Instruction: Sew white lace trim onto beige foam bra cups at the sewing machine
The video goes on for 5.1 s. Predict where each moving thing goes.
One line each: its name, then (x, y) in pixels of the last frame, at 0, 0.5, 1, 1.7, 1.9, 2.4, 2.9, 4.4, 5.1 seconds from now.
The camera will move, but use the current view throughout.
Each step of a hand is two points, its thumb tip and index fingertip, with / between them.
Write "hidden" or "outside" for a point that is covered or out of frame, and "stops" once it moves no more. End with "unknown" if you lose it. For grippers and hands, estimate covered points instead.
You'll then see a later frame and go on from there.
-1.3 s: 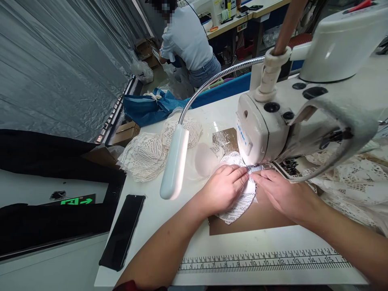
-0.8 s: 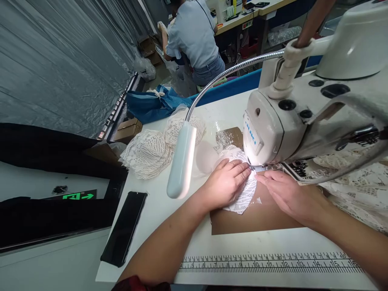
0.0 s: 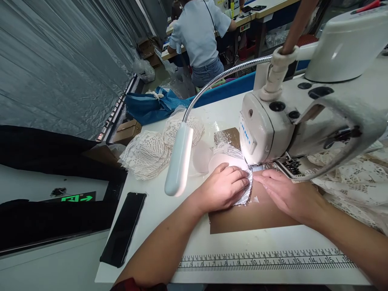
beige foam bra cup with white lace: (232, 171) (231, 171) (232, 172) (233, 172) (232, 171) (231, 171) (231, 171) (225, 159) (233, 183)
left hand: (246, 191)/(251, 183) (245, 194)/(251, 182) (244, 191)/(251, 182) (248, 194)/(250, 178) (248, 196)/(251, 182) (247, 196)/(253, 186) (247, 196)/(254, 189) (242, 179)/(248, 167) (256, 198)/(253, 178)
right hand: (270, 184)/(252, 178) (268, 190)/(250, 188) (273, 187)/(254, 183) (273, 185)/(254, 176) (271, 190)/(256, 188) (274, 195)/(257, 194) (272, 198)/(254, 194) (271, 185)/(253, 174) unknown

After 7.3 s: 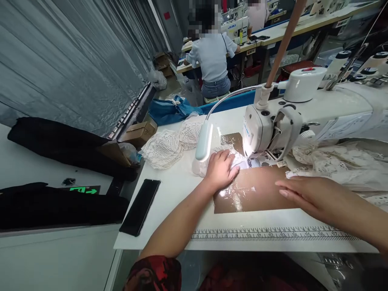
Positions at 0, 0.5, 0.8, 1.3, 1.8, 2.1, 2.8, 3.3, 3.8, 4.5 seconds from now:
beige foam bra cup with white lace: (221, 162) (244, 198) (246, 198) (246, 188) (238, 180) (238, 180) (235, 175) (232, 166) (232, 168) (239, 204)
small dark metal thread snips: hidden (296, 199) (285, 196) (266, 192) (258, 186) (257, 186) (259, 187) (256, 182) (256, 187) (261, 185)
left hand: (238, 167)/(234, 155) (258, 233)/(262, 227) (256, 223)/(256, 211) (244, 196)/(250, 187) (245, 178)/(249, 170) (244, 176)/(251, 170) (248, 183)/(252, 175) (246, 178)/(249, 166) (247, 186)/(243, 166) (248, 187)/(247, 181)
right hand: (283, 191)/(275, 186) (314, 207)/(293, 193) (315, 204)/(295, 188) (274, 192)/(262, 189) (268, 186)/(254, 178) (268, 185)/(254, 178) (267, 186)/(254, 179) (266, 178)/(252, 169) (266, 187)/(250, 182) (253, 188)/(245, 178)

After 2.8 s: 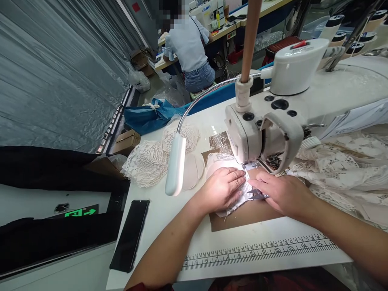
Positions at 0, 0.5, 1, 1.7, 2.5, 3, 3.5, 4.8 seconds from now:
beige foam bra cup with white lace: (229, 183) (226, 173) (226, 175) (238, 218) (245, 226) (247, 230) (250, 233) (254, 236)
small dark metal thread snips: (258, 193) (254, 188) (255, 194) (259, 195) (261, 197) (260, 199) (258, 197) (261, 204)
left hand: (245, 193)/(248, 181) (242, 186)/(244, 170) (244, 197)/(237, 171) (244, 201)/(243, 191) (248, 205)/(250, 201) (253, 211)/(249, 213) (255, 211)/(253, 211) (249, 215)/(251, 214)
right hand: (267, 190)/(251, 184) (264, 182)/(248, 173) (265, 194)/(248, 189) (251, 201)/(241, 188) (254, 203)/(247, 197) (254, 203)/(248, 201) (249, 203)/(242, 187) (255, 211)/(247, 203)

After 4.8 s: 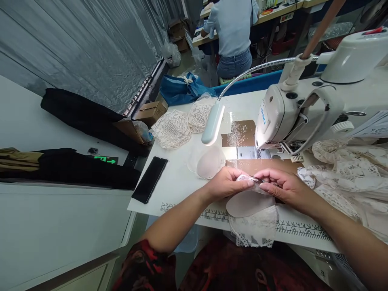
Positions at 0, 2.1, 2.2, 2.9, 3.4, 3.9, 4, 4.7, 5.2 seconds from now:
beige foam bra cup with white lace: (251, 206) (285, 210) stops
beige foam bra cup with white lace: (209, 162) (221, 201) (221, 201) (227, 192) (237, 185) (235, 184) (235, 187) stops
small dark metal thread snips: (267, 183) (285, 194) (281, 188) (260, 183) (259, 169) stops
left hand: (256, 184)/(255, 187) (228, 178)/(229, 176) (229, 179)/(229, 181) (225, 181)/(226, 176) (234, 169)/(236, 166) (241, 175)/(244, 162) (244, 174)/(243, 170) (248, 170)/(250, 170) (250, 173)/(250, 174)
right hand: (260, 184)/(253, 180) (269, 195)/(266, 195) (264, 192)/(263, 191) (247, 186)/(256, 192) (249, 169)/(253, 174) (249, 170)/(252, 174) (248, 170)/(251, 175) (252, 171)/(248, 167) (250, 173)/(248, 170)

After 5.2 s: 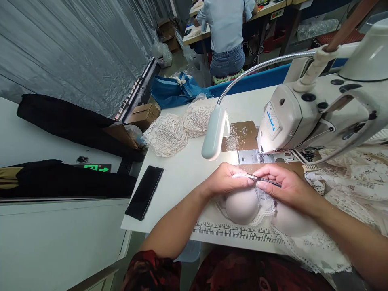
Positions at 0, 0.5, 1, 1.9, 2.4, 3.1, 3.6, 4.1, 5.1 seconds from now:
beige foam bra cup with white lace: (242, 202) (243, 205) (245, 207) (257, 179) (257, 169) (251, 160) (245, 162) (244, 213) (235, 211)
left hand: (257, 184)/(256, 183) (258, 189)/(251, 191) (258, 186)/(257, 187) (261, 183)/(259, 169) (253, 174)/(262, 163) (250, 169)/(259, 163) (248, 168)/(256, 157) (241, 184)/(243, 172) (250, 187)/(250, 186)
right hand: (256, 182)/(253, 179) (256, 185)/(252, 181) (256, 184)/(260, 182) (275, 182)/(262, 167) (278, 181)/(266, 166) (278, 179)/(261, 166) (274, 177)/(261, 167) (258, 185)/(247, 171) (256, 182)/(248, 177)

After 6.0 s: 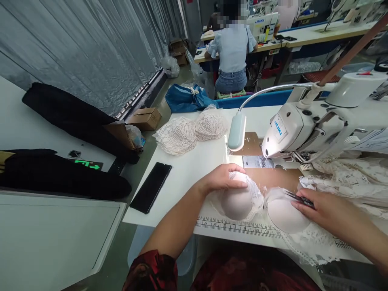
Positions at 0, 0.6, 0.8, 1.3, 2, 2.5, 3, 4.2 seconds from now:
beige foam bra cup with white lace: (290, 215) (290, 215) (290, 215) (287, 216) (225, 187) (199, 125) (212, 119) (212, 119)
beige foam bra cup with white lace: (239, 199) (237, 204) (236, 204) (238, 208) (185, 182) (173, 137) (177, 132) (177, 132)
small dark metal thread snips: (300, 200) (265, 185) (260, 186) (289, 190) (224, 168) hidden hidden (357, 233)
left hand: (249, 186)/(247, 176) (252, 189)/(255, 187) (252, 190)/(256, 188) (249, 201)/(247, 194) (178, 179)/(187, 172) (184, 140)/(183, 128) (229, 175)/(233, 166) outside
right hand: (293, 202)/(300, 202) (264, 187)/(257, 180) (254, 187)/(250, 183) (274, 192)/(273, 179) (226, 174)/(225, 177) (211, 140)/(204, 129) unknown

